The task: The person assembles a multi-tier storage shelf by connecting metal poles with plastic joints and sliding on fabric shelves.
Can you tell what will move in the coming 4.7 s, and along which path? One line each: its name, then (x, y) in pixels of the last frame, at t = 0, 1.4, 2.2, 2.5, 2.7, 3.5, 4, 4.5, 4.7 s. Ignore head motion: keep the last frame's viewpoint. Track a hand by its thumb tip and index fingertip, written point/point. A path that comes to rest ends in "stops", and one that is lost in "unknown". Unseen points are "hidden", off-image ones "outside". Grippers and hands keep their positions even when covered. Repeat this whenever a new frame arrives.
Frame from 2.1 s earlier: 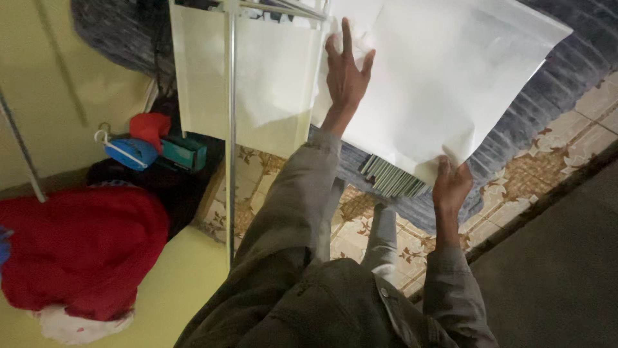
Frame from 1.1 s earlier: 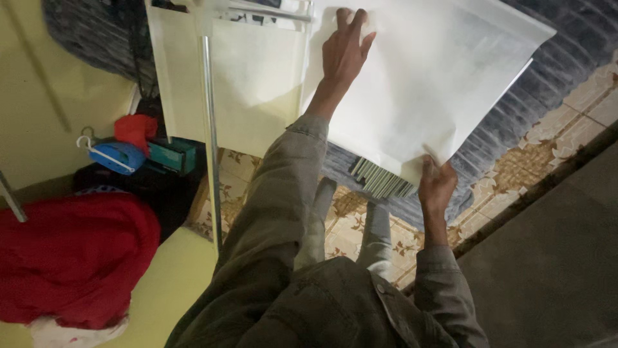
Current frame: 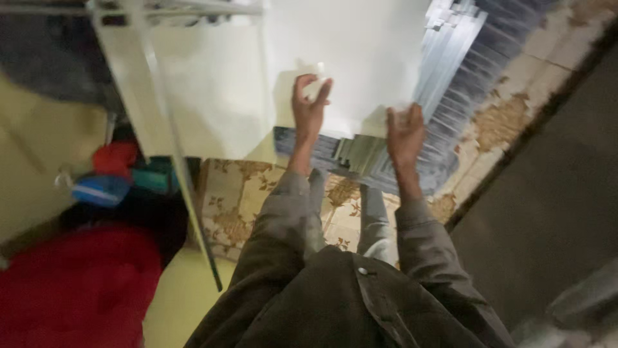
metal pole shelf frame: (164, 19) (164, 19) (164, 19) (164, 19) (164, 19) (164, 19) (164, 19) outside outside
white fabric shelf panel: (352, 58) (289, 80) stops
handful of white plastic connectors: (315, 82) (309, 185) (241, 222) (229, 244) (184, 261) (55, 254) (94, 257) (109, 234) (119, 236)
left hand: (329, 82)/(319, 77) (306, 194)/(310, 187) (236, 225)/(259, 216) (220, 241)/(243, 227) (172, 265)/(196, 244) (57, 252)/(88, 230) (73, 248)/(102, 244) (85, 220)/(114, 222) (94, 221)/(124, 220)
right hand: (390, 110)/(405, 109) (307, 204)/(309, 188) (239, 245)/(247, 223) (224, 263)/(233, 240) (184, 276)/(192, 253) (39, 288)/(41, 262) (111, 275)/(144, 244) (67, 330)/(93, 300) outside/(59, 320)

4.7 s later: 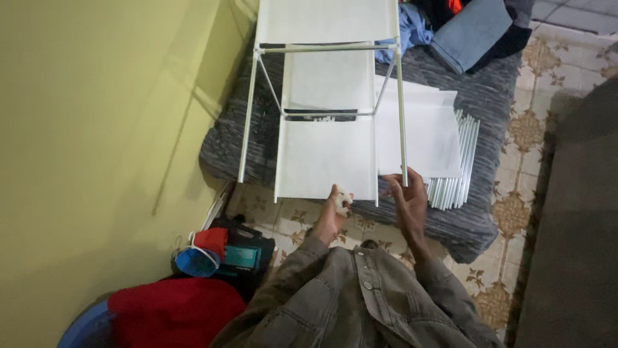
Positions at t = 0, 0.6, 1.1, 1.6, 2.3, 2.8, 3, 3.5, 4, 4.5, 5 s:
metal pole shelf frame: (326, 75) (326, 64) (321, 70) (321, 49) (337, 66) (340, 66) (344, 68) (356, 72) (349, 74) (344, 79) (348, 52)
white fabric shelf panel: (326, 159) (323, 152) (324, 150) (325, 150) (334, 140) (326, 141) (327, 139) (342, 116) (347, 108) (351, 114) (356, 96)
handful of white plastic connectors: (343, 201) (347, 204) (338, 198) (330, 195) (331, 194) (326, 187) (326, 181) (349, 155) (341, 169) hidden hidden
left hand: (334, 186)/(347, 190) (341, 190)/(351, 195) (332, 186)/(342, 190) (328, 179)/(337, 185) (327, 182)/(337, 182) (321, 179)/(325, 186) (318, 166)/(320, 173) (336, 150)/(340, 145) (334, 157)/(341, 160) (328, 144)/(333, 138) (282, 136)/(262, 112)
right hand: (392, 181)/(402, 168) (395, 162)/(396, 145) (396, 154)/(401, 135) (405, 154)/(408, 135) (429, 128)/(415, 116) (432, 131)/(435, 98) (435, 136)/(447, 101) (426, 169)/(427, 152) (445, 149)/(442, 133) (445, 160)/(439, 148) (454, 133)/(447, 119)

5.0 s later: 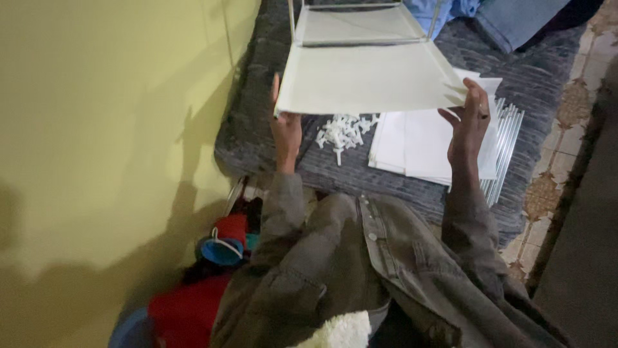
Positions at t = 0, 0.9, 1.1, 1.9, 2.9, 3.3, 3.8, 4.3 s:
metal pole shelf frame: (359, 24) outside outside (338, 80) (339, 63) (336, 70) (335, 63) (332, 63)
white fabric shelf panel: (367, 79) (374, 65) (374, 67) (361, 45) outside outside outside outside
left hand: (297, 107)/(276, 85) (258, 62)/(259, 48) (236, 61)/(241, 52) (260, 37)/(255, 54) (262, 59)/(253, 56) (247, 37)/(241, 38) outside outside
right hand: (473, 93)/(464, 82) (501, 75)/(478, 76) (513, 53)/(480, 57) (496, 8)/outside (449, 25)/(444, 23) (475, 12)/(470, 7) outside outside

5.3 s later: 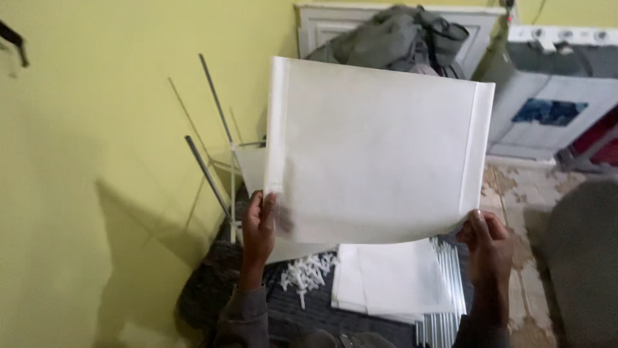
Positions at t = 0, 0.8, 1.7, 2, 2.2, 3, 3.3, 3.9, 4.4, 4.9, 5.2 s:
metal pole shelf frame: (246, 193) (246, 193) (246, 193) (246, 193) (246, 193) (246, 193) (246, 193) (246, 193) (246, 193) (246, 193) (314, 265)
white fabric shelf panel: (375, 155) (558, 271) (538, 287) (547, 267) (552, 264) (462, 259) (432, 332) stops
left hand: (272, 196)/(279, 201) (406, 285)/(403, 281) (423, 319)/(408, 307) (434, 298)/(420, 290) (440, 275)/(428, 269) (421, 303)/(404, 301) (420, 306)/(407, 305) (408, 285)/(402, 281) (356, 308)/(359, 305) (271, 316)/(278, 306) (273, 318)/(285, 306)
right hand: (477, 216)/(468, 218) outside (590, 324)/(589, 322) (590, 309)/(592, 308) (580, 320)/(583, 311) (449, 321)/(447, 316) (444, 304)/(432, 311) (445, 281)/(430, 285) (437, 274)/(423, 274) (393, 274)/(382, 267) (363, 303)/(359, 288)

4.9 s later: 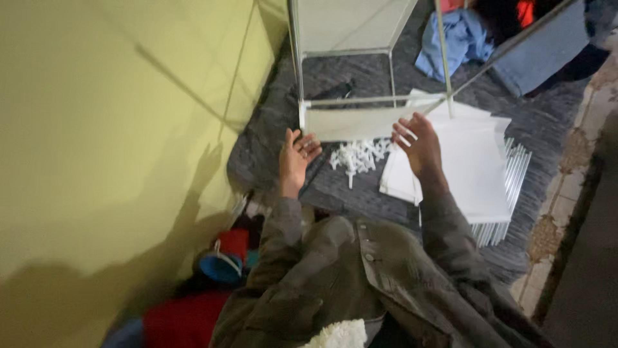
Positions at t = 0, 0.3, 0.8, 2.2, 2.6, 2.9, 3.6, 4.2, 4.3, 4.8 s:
metal pole shelf frame: (362, 72) (354, 80) (372, 79) (373, 88) (373, 87) (349, 79) (343, 46) stops
left hand: (288, 136)/(297, 132) (290, 138)/(304, 132) (327, 150)/(336, 149) (314, 120)/(325, 113) (308, 128)/(313, 125) (306, 127)/(309, 126) (303, 107)/(317, 113) (343, 164)/(354, 168) (363, 164)/(372, 169) (446, 163)/(442, 169)
right hand: (424, 121)/(414, 114) (381, 141)/(382, 128) (357, 140)/(366, 120) (324, 121)/(322, 111) (295, 127)/(291, 120) (292, 130)/(302, 108) (338, 157)/(352, 146) (372, 176)/(381, 167) (390, 178)/(399, 170) (473, 182)/(479, 183)

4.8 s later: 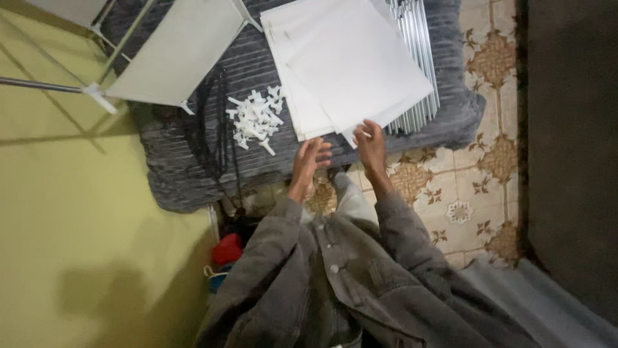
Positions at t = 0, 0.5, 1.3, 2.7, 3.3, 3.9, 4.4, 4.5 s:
white fabric shelf panel: (359, 66) (359, 66) (348, 82) (342, 83) (345, 74) (341, 72) (333, 72) (333, 72)
left hand: (315, 142)/(321, 140) (317, 100)/(316, 103) (317, 68)/(313, 74) (305, 60)/(303, 66) (301, 64)/(298, 67) (300, 77)/(296, 81) (302, 83)/(294, 86) (297, 85)/(289, 87)
right hand: (356, 131)/(364, 122) (393, 63)/(404, 50) (401, 29)/(410, 22) (377, 36)/(379, 40) (374, 32)/(378, 33) (371, 35)/(376, 25) (366, 51)/(376, 34) (360, 58)/(371, 40)

